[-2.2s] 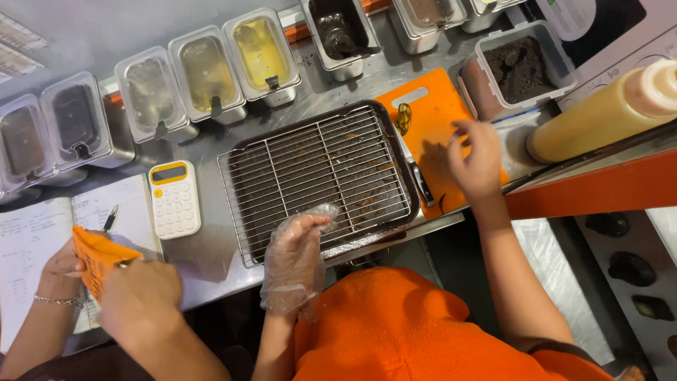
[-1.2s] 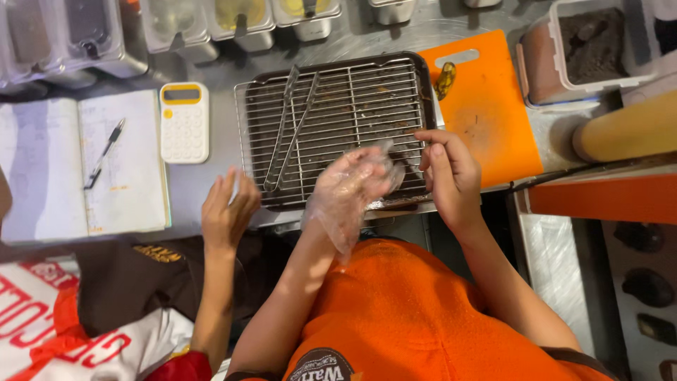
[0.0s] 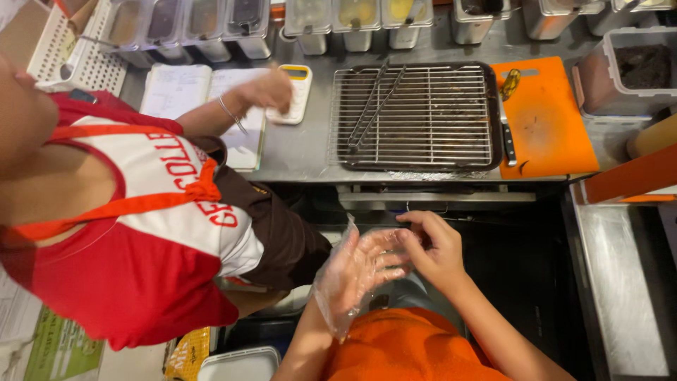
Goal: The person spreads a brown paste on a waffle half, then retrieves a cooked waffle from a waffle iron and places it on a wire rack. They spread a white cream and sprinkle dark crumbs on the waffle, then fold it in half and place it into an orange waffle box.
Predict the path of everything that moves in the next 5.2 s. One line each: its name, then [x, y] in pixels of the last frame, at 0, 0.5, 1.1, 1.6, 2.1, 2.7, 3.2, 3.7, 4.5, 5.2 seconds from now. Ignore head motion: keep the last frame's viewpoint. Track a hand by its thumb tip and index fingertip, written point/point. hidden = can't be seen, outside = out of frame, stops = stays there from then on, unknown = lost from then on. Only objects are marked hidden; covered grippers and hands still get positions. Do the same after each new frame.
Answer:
clear plastic tub of dark crumbs: [633, 74] [633, 74] [633, 74] [633, 74] [633, 74] [633, 74] [645, 80] [515, 88] [419, 106] [419, 106]
clear plastic lid with sticker: [613, 129] [613, 129] [613, 129] [613, 129] [613, 129] [613, 129] [613, 129] [613, 129] [613, 129] [597, 116]
clear plastic glove: [354, 270] [369, 277] [380, 257] [422, 219] [435, 210] [424, 211] [429, 223] hidden hidden [394, 183]
left hand: [349, 224]/[401, 232] [288, 305]/[346, 282] [388, 271]/[400, 255] [419, 242]/[421, 223] [415, 224]/[417, 212] [411, 228]/[416, 219] [421, 226]/[430, 221] [400, 169]/[411, 165] [357, 133]/[365, 131] [353, 132]/[362, 130]
right hand: [407, 229]/[404, 219] [420, 239]/[420, 243] [411, 267]/[409, 234] [444, 219]/[449, 215] [426, 226]/[425, 209] [600, 95]/[621, 77] [613, 105]/[615, 104] [524, 142]/[525, 140] unknown

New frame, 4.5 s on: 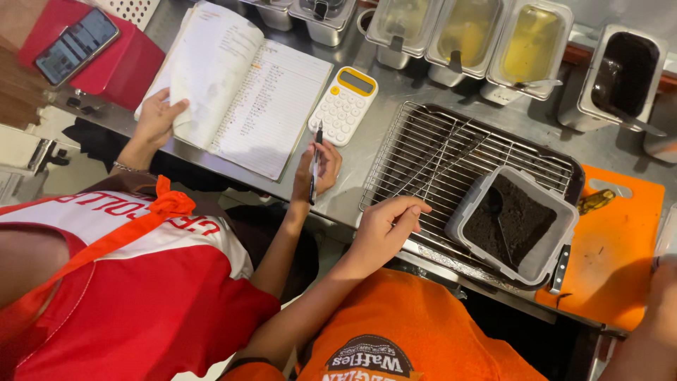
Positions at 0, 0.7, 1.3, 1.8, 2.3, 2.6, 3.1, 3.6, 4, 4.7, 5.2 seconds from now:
clear plastic tub of dark crumbs: [512, 224] [512, 224] [525, 234] [510, 223] [519, 223] [524, 220] [593, 243] outside outside outside hidden
clear plastic lid with sticker: [669, 233] outside [535, 211] [517, 211] [523, 215] [527, 214] [596, 239] outside outside hidden hidden
left hand: [417, 209]/[427, 207] [413, 205]/[424, 204] [491, 200]/[487, 170] [489, 206]/[475, 170] [496, 265]/[488, 174] [494, 265]/[485, 173] [533, 262]/[531, 182] outside outside outside [528, 173]/[613, 189]

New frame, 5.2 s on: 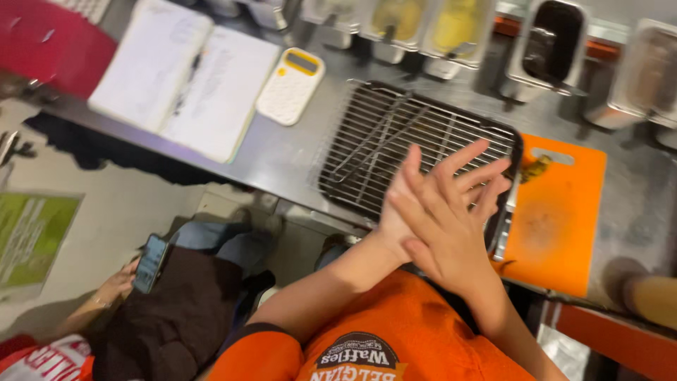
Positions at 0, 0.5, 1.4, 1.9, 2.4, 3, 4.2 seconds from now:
handwritten notebook: [185, 79] [185, 79] [185, 79] [185, 79] [172, 84] [171, 83] [178, 89]
left hand: [411, 137]/[485, 145] [301, 172]/[311, 115] [205, 164]/[227, 154] [224, 137]/[203, 111] [140, 97]/[144, 95] [102, 90]/[113, 89] [154, 110]/[160, 114]
right hand: [420, 228]/[425, 182] [397, 200]/[335, 189] [212, 199]/[215, 176] [223, 184]/[213, 182] [254, 166]/[243, 168] [196, 149]/[194, 116] [165, 102]/[191, 75]

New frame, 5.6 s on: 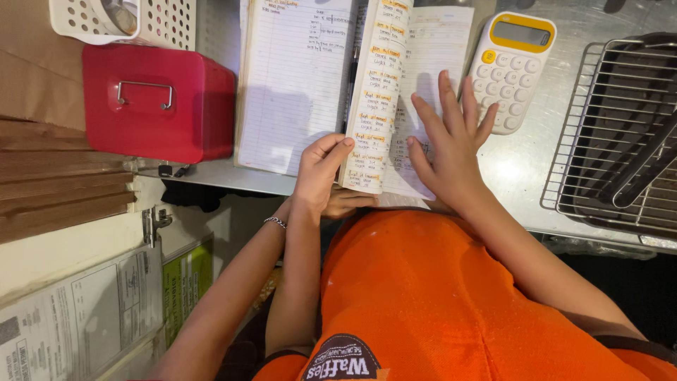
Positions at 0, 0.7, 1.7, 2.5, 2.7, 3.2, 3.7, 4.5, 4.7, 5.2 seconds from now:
left hand: [350, 142]/[355, 145] [355, 145]/[361, 146] [360, 148]/[355, 128] [355, 146]/[351, 130] [336, 138]/[338, 129] [268, 117]/[266, 111] [271, 117]/[268, 113] [270, 152]/[252, 106] [285, 173]/[251, 110] [267, 142]/[266, 131]
right hand: [412, 141]/[415, 102] [371, 178]/[403, 113] [377, 180]/[406, 117] [407, 168]/[410, 118] [376, 204]/[371, 146] [401, 154]/[445, 95] [398, 158]/[430, 105] [300, 197]/[283, 151] [278, 202]/[249, 171] [288, 195]/[254, 177]

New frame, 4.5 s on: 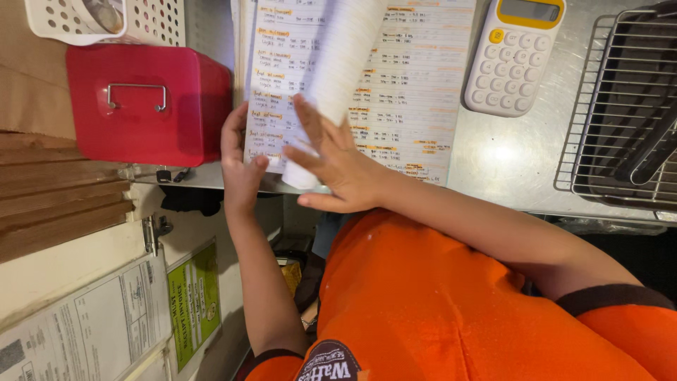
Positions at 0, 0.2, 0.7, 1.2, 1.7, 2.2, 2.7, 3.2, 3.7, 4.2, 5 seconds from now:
left hand: [267, 155]/[246, 106] [284, 176]/[245, 111] [263, 144]/[262, 132] [261, 143]/[268, 135] [265, 138]/[265, 140] [265, 138]/[263, 143] [263, 138]/[262, 143] [264, 138]/[263, 146] [256, 140]/[262, 141] [264, 144]/[263, 151] [263, 145]/[262, 152]
right hand: [301, 200]/[281, 153] [278, 206]/[246, 176] [287, 198]/[252, 182] [401, 144]/[395, 119] [340, 224]/[309, 205] [404, 113]/[415, 70] [407, 67]/[444, 10] [382, 89]/[387, 41] [311, 173]/[291, 141] [312, 172]/[291, 141] [313, 168]/[291, 141]

